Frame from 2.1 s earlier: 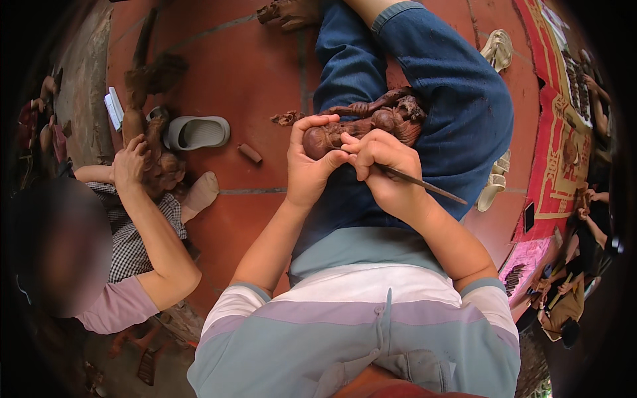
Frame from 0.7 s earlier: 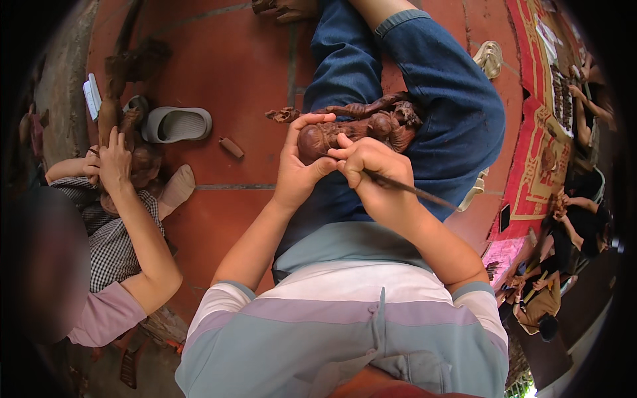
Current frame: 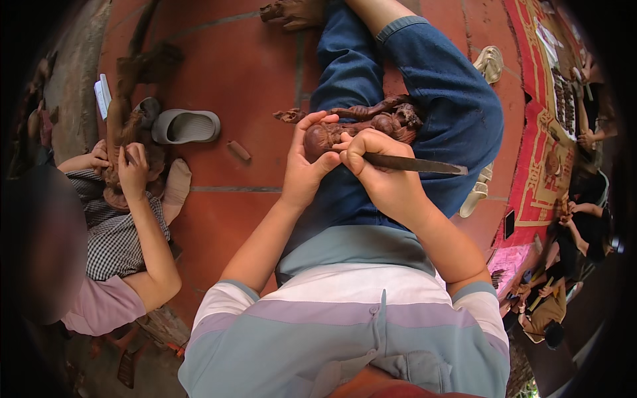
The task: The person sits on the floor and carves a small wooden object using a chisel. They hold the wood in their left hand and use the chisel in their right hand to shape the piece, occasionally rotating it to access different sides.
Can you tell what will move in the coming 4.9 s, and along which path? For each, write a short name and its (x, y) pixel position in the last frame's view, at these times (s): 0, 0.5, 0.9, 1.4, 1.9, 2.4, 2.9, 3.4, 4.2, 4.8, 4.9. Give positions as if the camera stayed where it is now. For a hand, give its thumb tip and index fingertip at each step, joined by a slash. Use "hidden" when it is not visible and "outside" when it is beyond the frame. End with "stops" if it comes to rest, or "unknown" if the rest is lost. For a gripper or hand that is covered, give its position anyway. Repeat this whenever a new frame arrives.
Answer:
flat metal chisel: (403, 163) (399, 157) (402, 153) (401, 131) (398, 117) (401, 130) (398, 128) (397, 120) (394, 125) stops
left hand: (339, 153)/(325, 117) (337, 150)/(324, 116) (343, 153)/(323, 110) (347, 146)/(326, 117) (346, 143)/(329, 116) (338, 142)/(328, 115) (340, 139)/(329, 118) (337, 136)/(327, 116) (335, 139)/(326, 117) stops
right hand: (350, 157)/(356, 162) (347, 153)/(351, 158) (351, 146)/(356, 151) (347, 138)/(350, 139) (348, 134)/(353, 134) (345, 137)/(346, 136) (342, 139)/(347, 136) (346, 135)/(347, 131) (341, 139)/(344, 136) stops

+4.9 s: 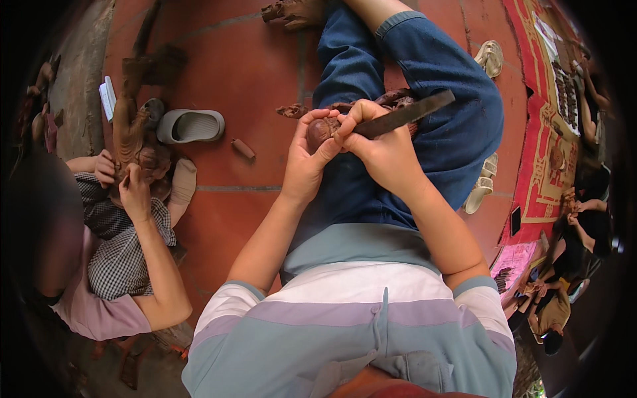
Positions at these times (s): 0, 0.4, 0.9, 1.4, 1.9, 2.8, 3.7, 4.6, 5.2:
flat metal chisel: (395, 119) (404, 117) (401, 121) (396, 121) (391, 108) (397, 102) (420, 155) (404, 137) (403, 140)
left hand: (338, 137)/(328, 113) (349, 134)/(331, 111) (344, 136)/(329, 112) (344, 138)/(329, 114) (341, 135)/(329, 113) (349, 136)/(331, 112) (344, 164)/(322, 104) (346, 141)/(329, 114) (344, 141)/(330, 111)
right hand: (344, 134)/(345, 130) (352, 130)/(357, 129) (348, 133)/(348, 129) (347, 134)/(347, 131) (347, 131)/(348, 128) (353, 127)/(353, 122) (381, 144)/(375, 138) (353, 140)/(363, 145) (353, 136)/(364, 144)

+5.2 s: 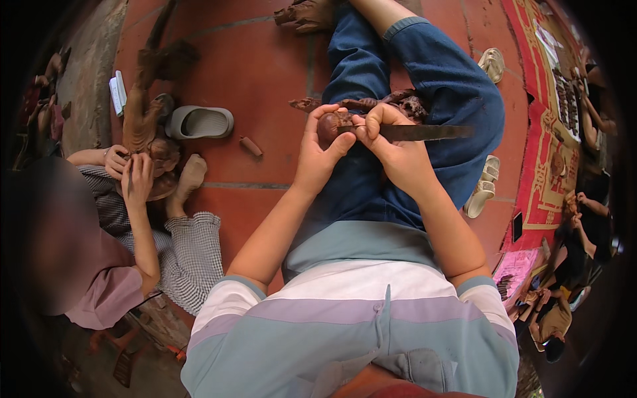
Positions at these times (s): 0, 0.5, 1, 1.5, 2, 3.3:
flat metal chisel: (406, 132) (409, 125) (406, 122) (407, 121) (407, 112) (408, 119)

